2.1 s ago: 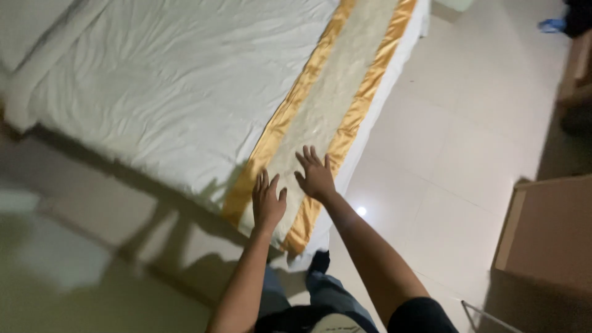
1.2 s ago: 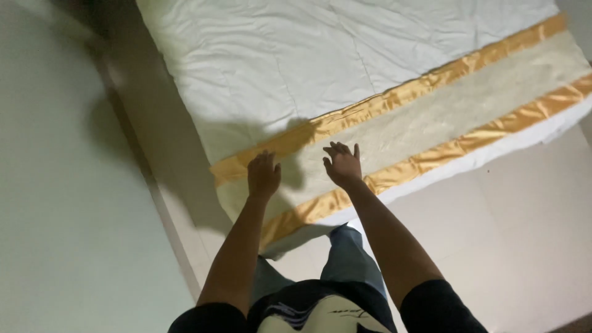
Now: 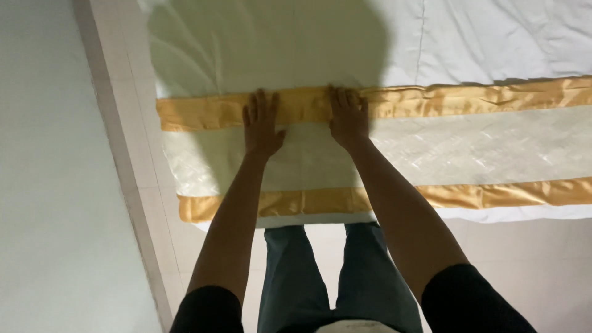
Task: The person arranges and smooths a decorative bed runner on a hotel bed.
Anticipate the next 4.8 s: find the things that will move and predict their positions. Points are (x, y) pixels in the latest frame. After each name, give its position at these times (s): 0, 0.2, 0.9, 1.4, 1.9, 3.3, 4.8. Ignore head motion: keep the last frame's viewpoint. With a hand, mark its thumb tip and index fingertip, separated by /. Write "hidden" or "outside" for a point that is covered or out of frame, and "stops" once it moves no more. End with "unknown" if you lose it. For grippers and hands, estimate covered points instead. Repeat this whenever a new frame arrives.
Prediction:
cream bed runner with gold satin borders: (402, 152) (402, 152) (401, 145) (410, 139) (396, 141) (382, 150) (400, 151)
left hand: (285, 131)/(274, 93) (302, 129)/(299, 99) (320, 126)/(289, 99) (356, 110)/(366, 85) (348, 118)/(341, 88) (358, 125)/(356, 98) (340, 118)/(320, 96)
right hand: (332, 120)/(332, 87) (333, 116)/(330, 93) (373, 93)/(379, 87) (378, 80)/(377, 76) (387, 90)/(390, 84) (438, 94)/(441, 85) (421, 121)/(413, 105)

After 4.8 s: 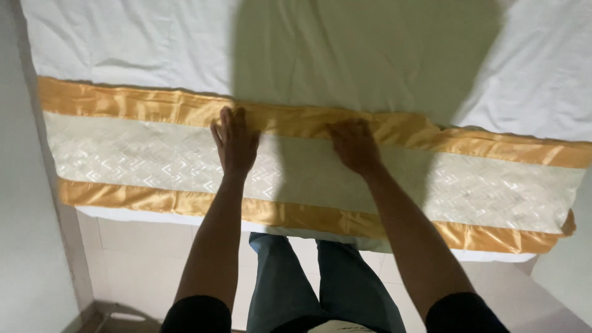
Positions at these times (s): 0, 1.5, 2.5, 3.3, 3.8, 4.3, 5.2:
cream bed runner with gold satin borders: (314, 171) (323, 183) (349, 168) (349, 168) (349, 168) (349, 168) (474, 144)
left hand: (256, 131)/(235, 107) (224, 157)/(201, 139) (222, 141)/(190, 130) (267, 197)/(252, 175) (317, 225)/(302, 199) (356, 219)/(352, 195) (552, 225)/(575, 194)
right hand: (335, 143)/(328, 126) (321, 118)/(325, 116) (304, 152)/(302, 129) (341, 217)/(348, 190) (395, 232)/(411, 208) (450, 220)/(466, 203) outside

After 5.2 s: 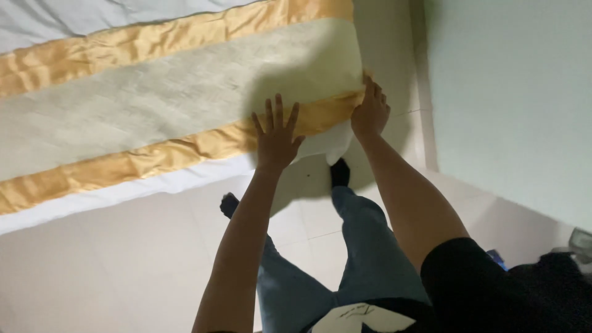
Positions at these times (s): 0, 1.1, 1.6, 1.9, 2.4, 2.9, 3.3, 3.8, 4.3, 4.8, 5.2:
cream bed runner with gold satin borders: (171, 97) (210, 89) (249, 118) (273, 133) (283, 93) (293, 84) (312, 83) (306, 88) (315, 84) (341, 69) (345, 62)
left hand: (305, 137)/(297, 102) (342, 128)/(338, 103) (360, 118)/(360, 99) (366, 123)/(370, 102) (372, 116)/(373, 98) (382, 114)/(383, 102) (392, 114)/(406, 98) (389, 111)/(398, 97) (394, 114)/(414, 97) (396, 126)/(407, 118) (387, 125)/(386, 120)
right hand: (362, 107)/(369, 77) (359, 95)/(353, 79) (347, 57)/(345, 46) unknown

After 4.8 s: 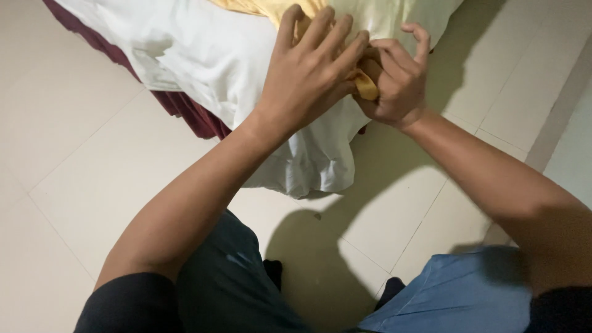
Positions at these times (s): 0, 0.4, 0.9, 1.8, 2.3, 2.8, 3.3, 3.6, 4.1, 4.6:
cream bed runner with gold satin borders: (342, 14) (353, 15) (359, 13) (343, 12) (341, 14) (327, 22) (330, 22) (344, 10) (335, 14) (338, 10)
left hand: (345, 73)/(356, 28) (332, 58)/(334, 44) (327, 42)/(329, 24) (257, 26)/(265, 15) (281, 40)/(282, 28) unknown
right hand: (355, 77)/(362, 61) (347, 73)/(361, 62) (342, 53)/(356, 46) (353, 66)/(364, 60) (350, 75)/(352, 80) (341, 81)/(352, 90) (315, 109)/(338, 95) (345, 75)/(359, 42) (409, 15)/outside outside

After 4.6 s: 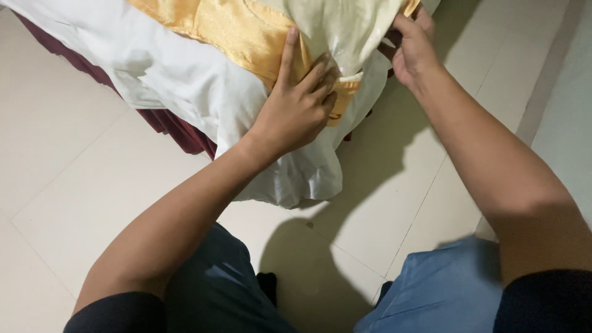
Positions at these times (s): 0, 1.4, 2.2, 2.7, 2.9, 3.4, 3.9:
cream bed runner with gold satin borders: (310, 26) (298, 14) (297, 18) (304, 20) (303, 21) (296, 26) (275, 30)
left hand: (325, 104)/(324, 85) (324, 108)/(344, 81) (339, 133)/(317, 122) (332, 107)/(312, 110) (302, 79)/(301, 48) (241, 78)/(233, 39) (214, 55)/(211, 44)
right hand: (389, 13)/outside outside (394, 11)/outside (404, 2)/outside (349, 26)/(363, 7) (278, 93)/(295, 98) (286, 98)/(308, 110)

